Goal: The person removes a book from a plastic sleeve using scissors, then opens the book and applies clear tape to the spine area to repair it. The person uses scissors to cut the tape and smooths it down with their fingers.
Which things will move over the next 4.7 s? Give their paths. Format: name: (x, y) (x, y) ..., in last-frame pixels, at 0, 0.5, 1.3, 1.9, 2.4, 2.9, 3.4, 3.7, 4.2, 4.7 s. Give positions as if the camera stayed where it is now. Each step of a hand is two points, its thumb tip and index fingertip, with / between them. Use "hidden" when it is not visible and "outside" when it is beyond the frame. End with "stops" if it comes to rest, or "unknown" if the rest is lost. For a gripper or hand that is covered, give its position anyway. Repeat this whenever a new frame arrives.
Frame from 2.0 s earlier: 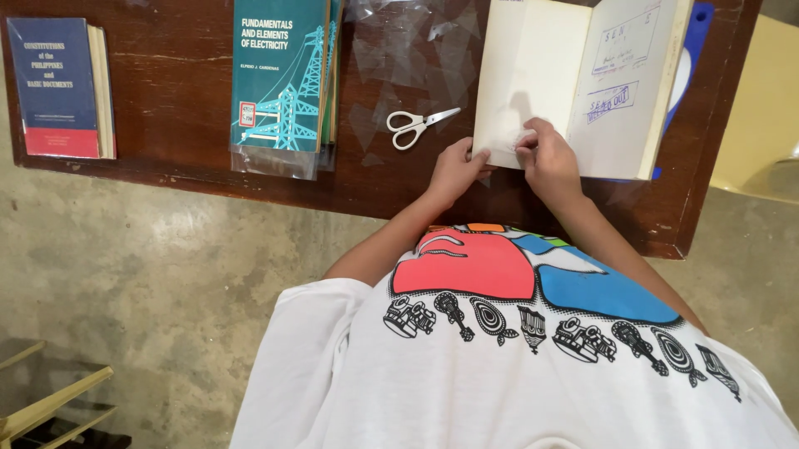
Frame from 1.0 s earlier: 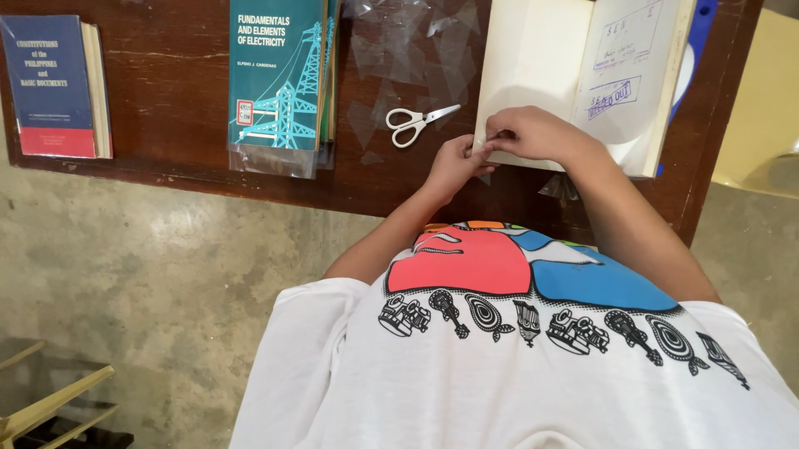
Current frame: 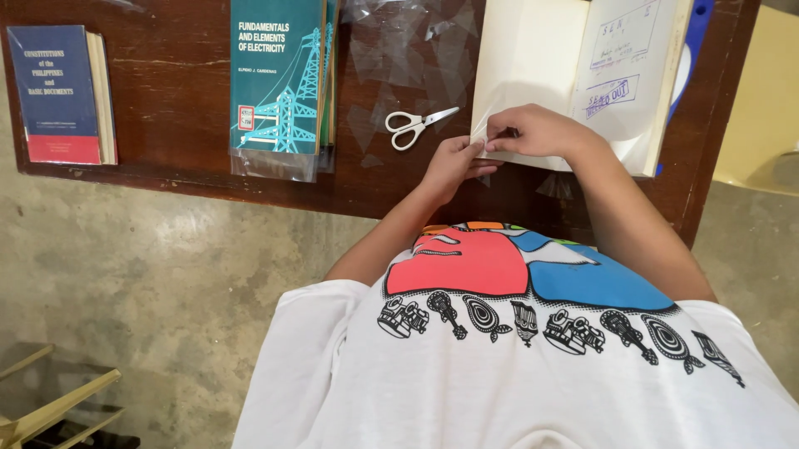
yellow paperback book in clear plastic cover: (574, 82) (575, 83) (575, 77) (573, 77) (571, 77) (569, 76) (551, 81) (566, 81) (562, 84) (588, 90)
left hand: (476, 141)/(484, 142) (484, 139)/(485, 141) (481, 145)/(483, 136) (479, 143)/(482, 134) (478, 131)/(481, 131) (483, 136)/(480, 132) (482, 132)/(473, 134) (473, 138)/(470, 126) (464, 142)/(458, 123) (500, 128)/(498, 114)
right hand: (495, 148)/(492, 138) (490, 145)/(497, 139) (494, 136)/(520, 124) (497, 134)/(497, 127) (495, 135)/(507, 107) (489, 123)/(496, 101) (507, 114)/(525, 85) (617, 113)/(629, 43) (645, 100)/(689, 27) (657, 111)/(714, 32)

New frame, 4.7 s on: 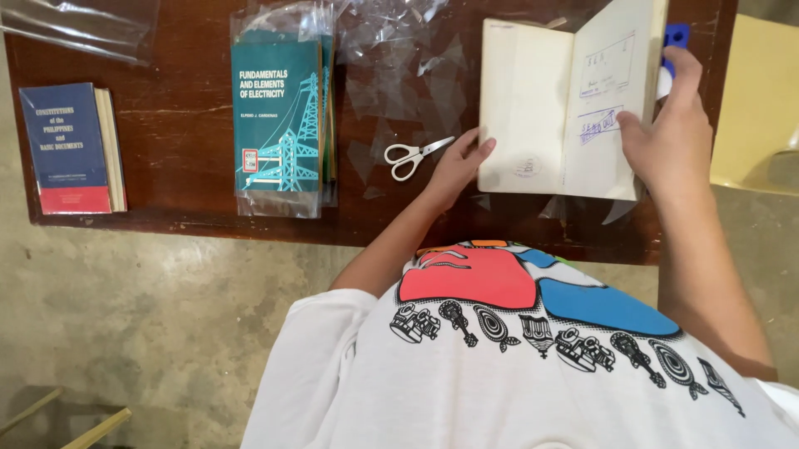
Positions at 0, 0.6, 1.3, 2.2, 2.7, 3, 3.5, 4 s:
yellow paperback book in clear plastic cover: (569, 106) (589, 86) (582, 84) (562, 118) (565, 122) (562, 119) (554, 115) (544, 113)
left hand: (490, 144)/(489, 132) (626, 159)/(621, 109) (619, 87)/(567, 64) (515, 152)/(508, 115) (482, 152)/(501, 147) (487, 155)/(493, 147) (482, 175)/(486, 149) (477, 172)/(489, 156)
right hand: (635, 122)/(677, 49) (635, 105)/(644, 83) (620, 96)/(621, 79) (628, 147)/(661, 90) (503, 179)/(498, 168) (488, 190)/(491, 173) (489, 179)/(492, 174) (490, 179)/(492, 171)

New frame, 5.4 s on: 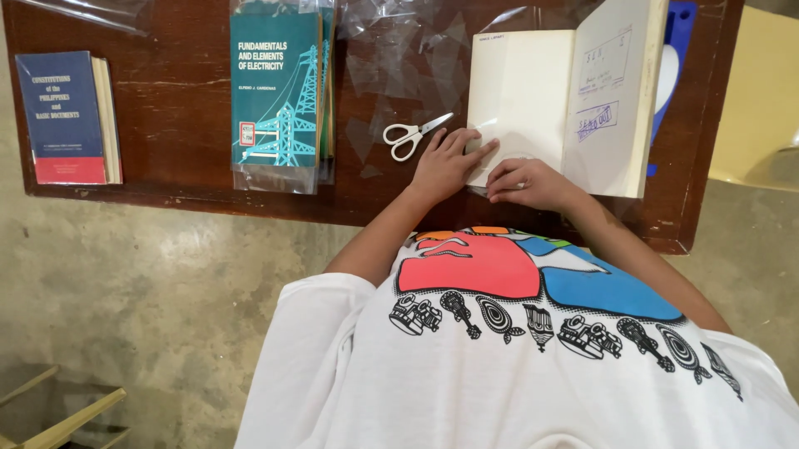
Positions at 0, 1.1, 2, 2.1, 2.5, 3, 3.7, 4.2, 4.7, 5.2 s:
yellow paperback book in clear plastic cover: (564, 106) (559, 113) (526, 112) (526, 111) (527, 110) (525, 109) (565, 111) (574, 105) (603, 124) (554, 108)
left hand: (480, 161)/(495, 141) (477, 194)/(474, 188) (473, 187)/(463, 185) (474, 187)/(463, 185) (470, 187)/(456, 171) (466, 182)/(453, 174) (448, 170)/(439, 147) (498, 174)/(511, 140) (636, 134)/(652, 84) (612, 141)/(562, 87)
right hand: (493, 202)/(489, 196) (485, 196)/(490, 186) (482, 173)/(488, 169) (482, 173)/(489, 170) (482, 168)/(504, 156) (483, 161)/(517, 144) (618, 125)/(642, 68) (641, 124)/(679, 69) (693, 104)/(715, 57) (669, 178)/(654, 167)

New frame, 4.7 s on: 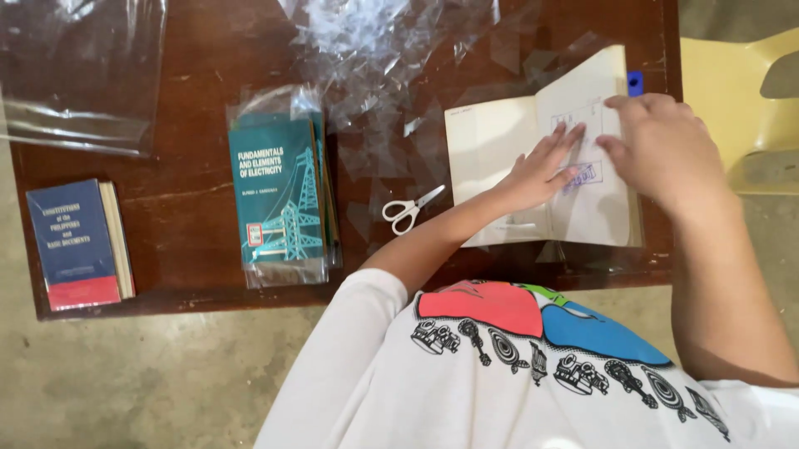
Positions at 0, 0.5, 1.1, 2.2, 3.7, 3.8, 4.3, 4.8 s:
yellow paperback book in clear plastic cover: (544, 162) (498, 154) (500, 160) (495, 164) (536, 172) stops
piece of clear tape: hidden hidden (573, 179) (580, 215) (462, 90) (468, 94) (483, 108) (478, 134)
left hand: (577, 166)/(581, 124) (551, 177)/(503, 135) (547, 177)/(525, 121) (558, 144)/(528, 122) (457, 150)/(457, 127) (460, 149)/(458, 124) (463, 147)/(463, 121) (461, 147)/(459, 114)
right hand: (608, 140)/(617, 101) (607, 203)/(593, 195) (579, 188)/(580, 186) (601, 208)/(601, 207) (487, 121)/(461, 87) (484, 126)/(469, 91) (486, 109)/(481, 104) (481, 135)/(479, 138)

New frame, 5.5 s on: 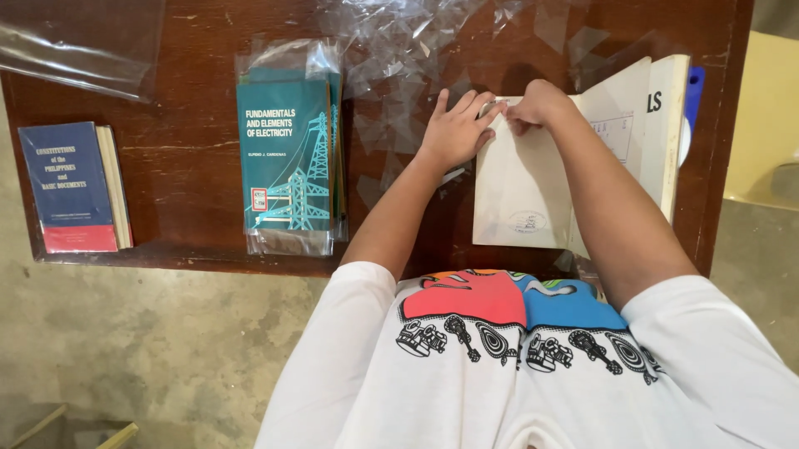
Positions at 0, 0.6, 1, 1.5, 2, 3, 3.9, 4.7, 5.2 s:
yellow paperback book in clear plastic cover: (572, 170) (569, 169) (568, 161) (545, 149) (537, 159) (579, 117) (569, 117) (558, 138) (574, 165)
white-handled scissors: (449, 176) (449, 176) (449, 176) (449, 176) (449, 176) (449, 176) (449, 176) (406, 156) (490, 96)
left hand: (489, 131)/(498, 101) (487, 132)/(496, 101) (482, 137)/(466, 95) (520, 115)/(500, 112) (516, 143)/(529, 126) (586, 115)/(560, 102) (572, 127)/(554, 92) (409, 163)/(402, 147) (495, 57)/(494, 29)
right hand: (509, 119)/(524, 132) (503, 137)/(549, 141) (559, 122)/(555, 104) (556, 196)/(589, 183) (542, 193)/(551, 108) (580, 132)/(590, 149) (562, 151)/(603, 115) (584, 144)/(589, 144) (510, 88)/(505, 64)

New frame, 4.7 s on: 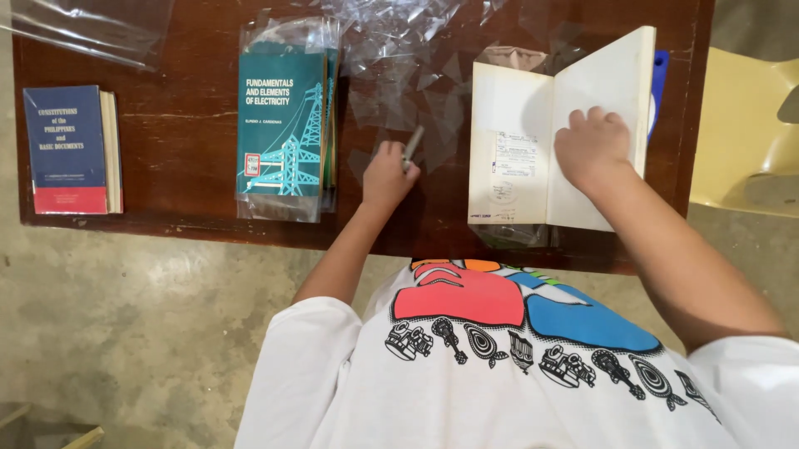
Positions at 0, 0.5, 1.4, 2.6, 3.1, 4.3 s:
yellow paperback book in clear plastic cover: (553, 143) (568, 163) stops
white-handled scissors: (409, 150) (497, 74) (534, 82) (541, 79) (532, 73) (510, 93)
left hand: (408, 166)/(402, 150) (495, 65)/(494, 40) (485, 111)/(503, 98) (486, 112)/(486, 116) (489, 111)/(490, 116) (457, 69)/(472, 15)
right hand: (577, 151)/(582, 152) (509, 93)/(504, 72) (535, 132)/(542, 125) (534, 134)/(536, 126) (528, 131)/(529, 123) (531, 119)/(530, 125)

